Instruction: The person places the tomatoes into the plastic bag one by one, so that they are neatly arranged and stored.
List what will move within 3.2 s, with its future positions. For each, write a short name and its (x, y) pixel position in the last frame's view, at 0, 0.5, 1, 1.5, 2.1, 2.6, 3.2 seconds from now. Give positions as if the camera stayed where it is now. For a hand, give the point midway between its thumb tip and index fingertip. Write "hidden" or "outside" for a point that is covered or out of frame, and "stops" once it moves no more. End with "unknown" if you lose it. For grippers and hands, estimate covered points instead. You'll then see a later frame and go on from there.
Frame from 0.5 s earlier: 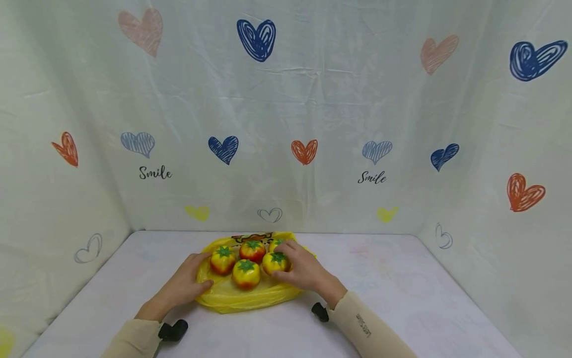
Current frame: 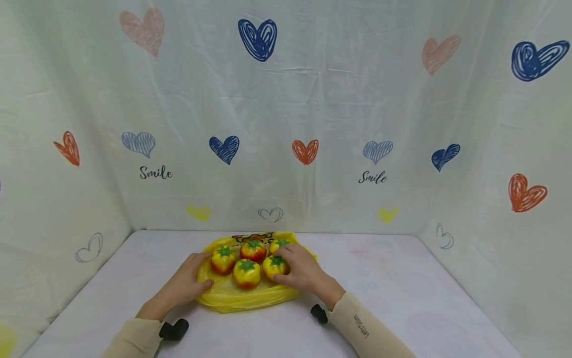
right hand: (269, 270) (268, 273) (269, 271) (273, 267) (278, 264) (290, 262) (320, 263)

